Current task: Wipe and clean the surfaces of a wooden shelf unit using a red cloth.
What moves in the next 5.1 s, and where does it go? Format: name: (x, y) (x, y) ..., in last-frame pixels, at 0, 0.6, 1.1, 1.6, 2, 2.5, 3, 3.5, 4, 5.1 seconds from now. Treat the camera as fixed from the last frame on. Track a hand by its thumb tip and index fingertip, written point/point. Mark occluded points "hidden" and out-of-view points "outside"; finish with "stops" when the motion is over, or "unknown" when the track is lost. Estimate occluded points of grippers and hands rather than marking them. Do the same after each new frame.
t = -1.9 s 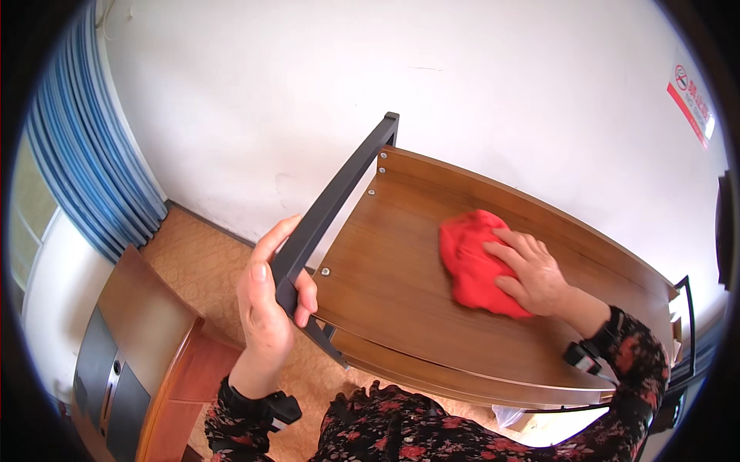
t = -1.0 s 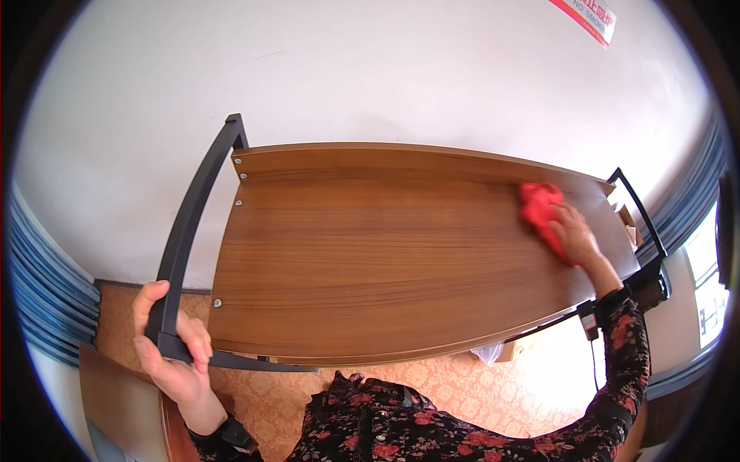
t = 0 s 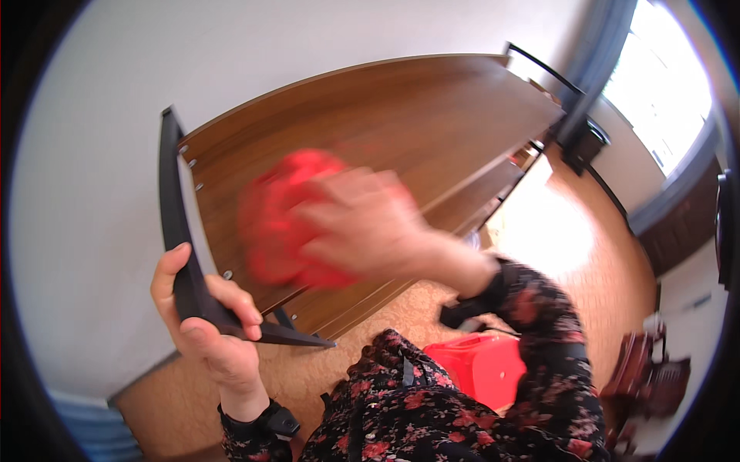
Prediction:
red cloth: (303, 219) (435, 129) (343, 188) (247, 232) (355, 141) (256, 220) (429, 130) (342, 175) (489, 125) (329, 133)
left hand: (171, 332)/(183, 241) (142, 319)/(153, 242) (147, 308)/(157, 232) (178, 288)/(187, 218) (200, 277)/(202, 218) (197, 267)/(197, 211) (185, 256)/(192, 201) (120, 273)/(128, 222) (112, 379)/(103, 331) (178, 203)/(193, 153)
right hand: (321, 242)/(312, 211) (445, 139)/(450, 125) (359, 209)/(360, 178) (266, 262)/(243, 237) (348, 145)/(347, 126) (271, 248)/(252, 217) (429, 143)/(430, 127) (366, 193)/(357, 168) (482, 124)/(490, 116) (331, 152)/(332, 130)

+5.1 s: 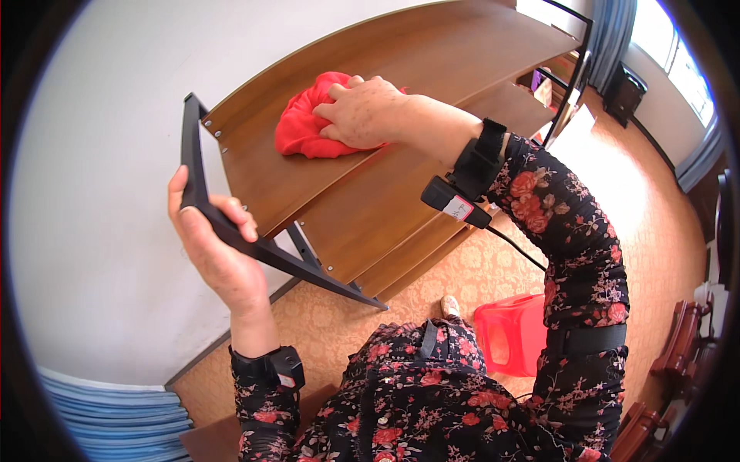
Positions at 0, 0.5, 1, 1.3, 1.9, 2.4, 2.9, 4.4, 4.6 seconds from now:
red cloth: (320, 117) (301, 111) (371, 187) (472, 150) (506, 92) (395, 160) (500, 90) (521, 102) (497, 91)
left hand: (179, 212)/(190, 171) (256, 240)/(245, 176) (333, 260)/(268, 198) (424, 247)/(325, 177) (462, 239)/(359, 162) (305, 244)/(249, 177) (142, 329)/(151, 316) unknown
right hand: (324, 133)/(325, 113) (299, 132)/(300, 110) (400, 214)/(368, 188) (487, 180)/(474, 149) (526, 130)/(515, 109) (417, 185)/(406, 154) (510, 104)/(512, 88) (513, 101)/(520, 92) (490, 92)/(499, 81)

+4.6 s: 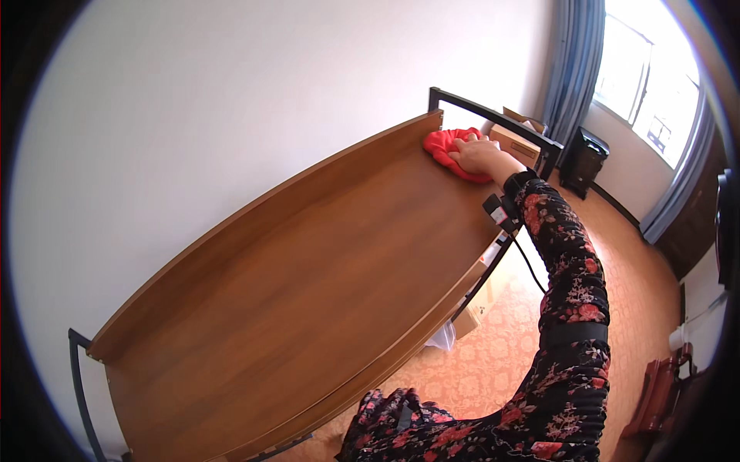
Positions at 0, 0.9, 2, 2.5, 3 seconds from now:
red cloth: (456, 154) (173, 343) (364, 233) (456, 152) (379, 181)
right hand: (449, 155)/(458, 144) (186, 375)/(169, 348) (384, 255)/(370, 228) (448, 164)/(454, 150) (396, 200)/(389, 177)

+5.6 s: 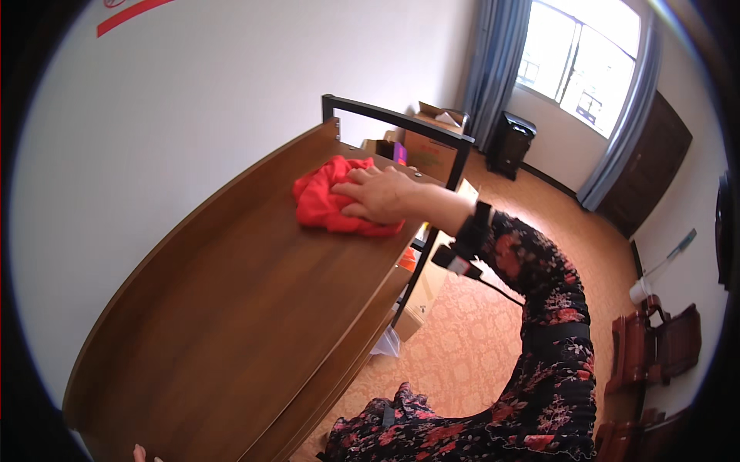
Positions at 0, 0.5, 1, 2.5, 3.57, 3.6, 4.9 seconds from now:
red cloth: (340, 198) (318, 207) (330, 200) (329, 247) (259, 311) (252, 338) (213, 376)
right hand: (343, 216)/(333, 190) (327, 225)/(316, 198) (338, 226)/(329, 199) (346, 276)/(330, 252) (293, 321)/(271, 283) (284, 353)/(256, 314) (236, 374)/(203, 350)

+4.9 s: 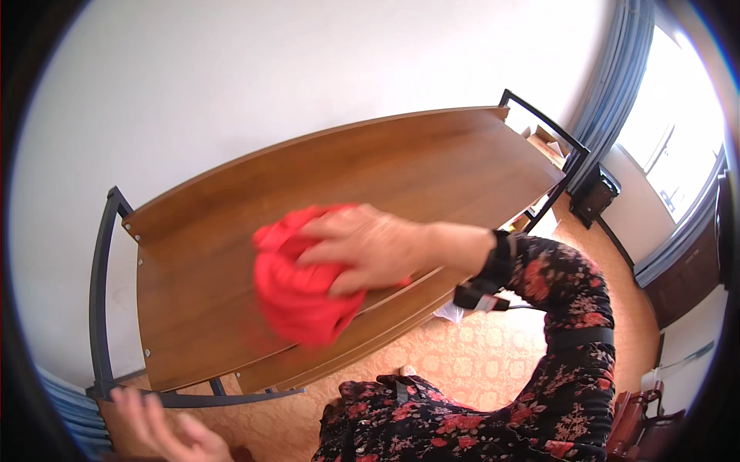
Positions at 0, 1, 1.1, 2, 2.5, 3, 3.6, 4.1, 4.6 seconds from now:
red cloth: (310, 275) (324, 293) (411, 236) (281, 237) (244, 249) (376, 257) (350, 254) (476, 167) (271, 247)
left hand: (166, 411)/(139, 392) (154, 376)/(144, 353) (155, 375)/(145, 353) (200, 428)/(182, 405) (285, 420)/(266, 399) (258, 345)/(232, 306) (240, 303)/(245, 291) (244, 300)/(235, 271) (244, 309)/(225, 272)
right hand: (335, 280)/(310, 249) (367, 319)/(332, 280) (436, 256)/(415, 223) (298, 259)/(298, 253) (254, 278)/(258, 242) (400, 279)/(383, 241) (361, 294)/(351, 259) (463, 170)/(469, 164) (259, 300)/(255, 281)

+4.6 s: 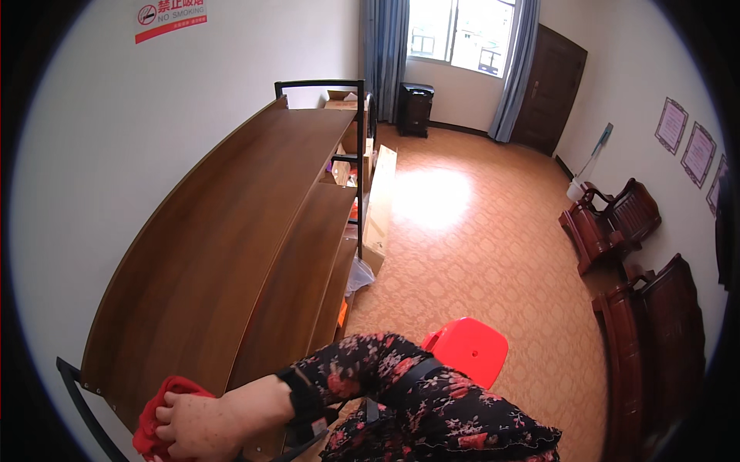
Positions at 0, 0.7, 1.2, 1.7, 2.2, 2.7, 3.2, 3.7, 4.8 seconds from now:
red cloth: (171, 417) (247, 250) (232, 344) (315, 178) (274, 217) (236, 269) (230, 304) (268, 206) (199, 252)
right hand: outside/(187, 450) (243, 263)/(239, 245) (251, 364)/(229, 340) (318, 184)/(317, 175) (279, 223)/(275, 209) (242, 278)/(228, 256) (242, 333)/(220, 311) (257, 224)/(262, 207) (200, 264)/(189, 246)

